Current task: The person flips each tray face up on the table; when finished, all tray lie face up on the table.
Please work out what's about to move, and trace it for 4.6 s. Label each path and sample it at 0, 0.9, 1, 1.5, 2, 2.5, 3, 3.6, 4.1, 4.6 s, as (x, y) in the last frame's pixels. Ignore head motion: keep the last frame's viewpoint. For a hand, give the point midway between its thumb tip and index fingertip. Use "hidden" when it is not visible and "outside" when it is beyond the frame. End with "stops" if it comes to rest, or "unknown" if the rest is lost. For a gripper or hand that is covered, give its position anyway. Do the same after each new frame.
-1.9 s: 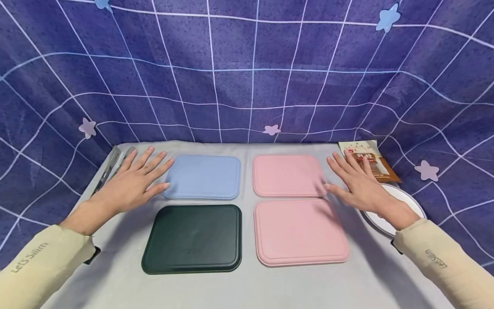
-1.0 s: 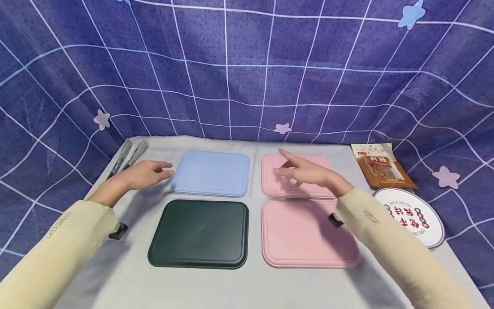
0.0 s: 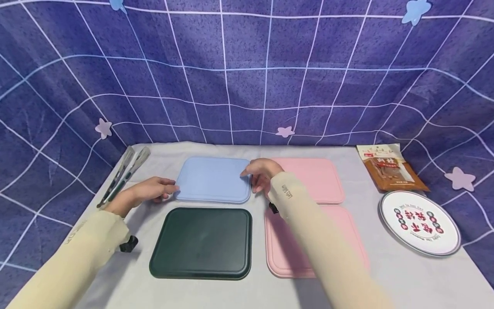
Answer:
light blue tray: (215, 179) (212, 177) (212, 176) (212, 171) (212, 166) (214, 163) (214, 165) (214, 164) (225, 166) (246, 161)
left hand: (172, 185) (170, 180) (170, 178) (171, 169) (175, 158) (180, 152) (186, 148) (192, 145) (199, 153) (196, 164)
right hand: (240, 177) (245, 170) (245, 169) (244, 169) (244, 164) (210, 130) (189, 130) (193, 132) (201, 128) (231, 114)

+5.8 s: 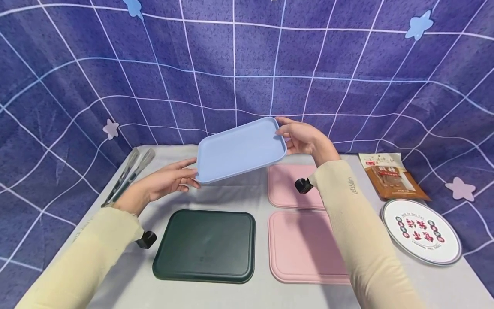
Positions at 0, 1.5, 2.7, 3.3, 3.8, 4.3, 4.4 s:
light blue tray: (241, 149) (225, 158) (221, 175) (218, 181) stops
left hand: (192, 165) (177, 159) (177, 173) (175, 179) (176, 182) stops
right hand: (270, 125) (263, 151) (257, 172) (252, 178) stops

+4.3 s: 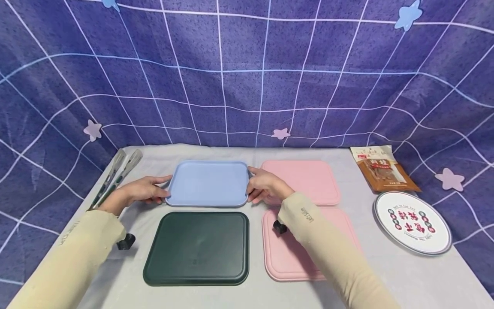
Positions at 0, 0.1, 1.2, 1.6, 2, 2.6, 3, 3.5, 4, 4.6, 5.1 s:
pink tray: (301, 181) (301, 181) (301, 181) (301, 181) (301, 181) (284, 176) (286, 175) (287, 174) (289, 174) (294, 173) (297, 170)
left hand: (166, 185) (166, 186) (170, 171) (223, 175) (254, 177) (260, 197) (260, 194) (260, 185) (266, 186) (274, 172) (281, 167)
right hand: (243, 179) (243, 179) (268, 165) (323, 165) (329, 173) (325, 177) (327, 179) stops

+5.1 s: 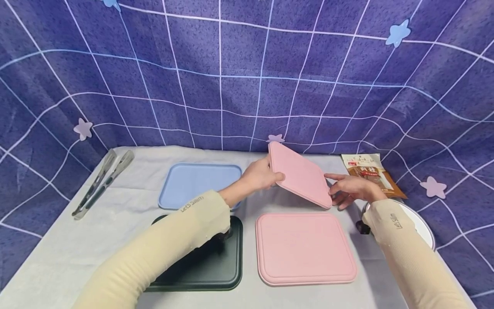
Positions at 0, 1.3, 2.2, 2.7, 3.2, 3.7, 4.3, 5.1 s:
pink tray: (300, 176) (301, 177) (312, 173) (329, 161) (323, 156) (314, 155) (304, 161) (299, 167)
left hand: (276, 172) (278, 166) (292, 159) (274, 176) (263, 165) (263, 166) (253, 159) (251, 163)
right hand: (322, 184) (271, 149) (290, 135) (328, 124) (346, 123) (341, 133) (340, 152) (335, 165)

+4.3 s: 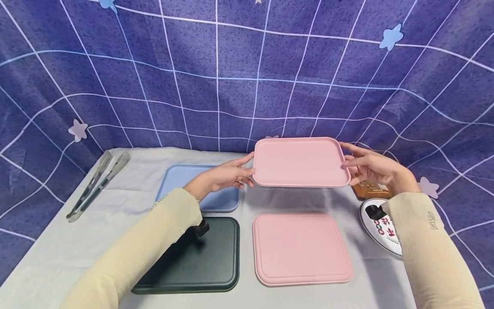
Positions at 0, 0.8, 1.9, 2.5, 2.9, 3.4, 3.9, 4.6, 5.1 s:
pink tray: (300, 162) (295, 168) (292, 183) (289, 187) stops
left hand: (250, 161) (248, 164) (248, 180) (247, 185) (247, 186) (247, 186) (246, 187) (247, 184) (196, 199)
right hand: (335, 153) (331, 166) (321, 182) (317, 187) (316, 187) (316, 186) (315, 185) (316, 184) (282, 194)

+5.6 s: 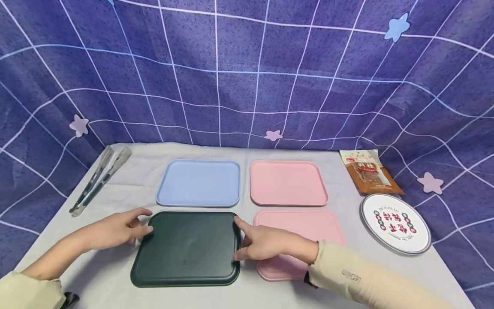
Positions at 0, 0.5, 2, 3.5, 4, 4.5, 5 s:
dark green tray: (188, 247) (187, 247) (184, 239) (189, 234) (193, 237) (197, 239) (211, 238)
left hand: (148, 220) (141, 232) (134, 224) (147, 221) (152, 224) (155, 224) (163, 234)
right hand: (229, 234) (224, 241) (230, 232) (204, 203) (159, 195) (158, 201) (171, 185)

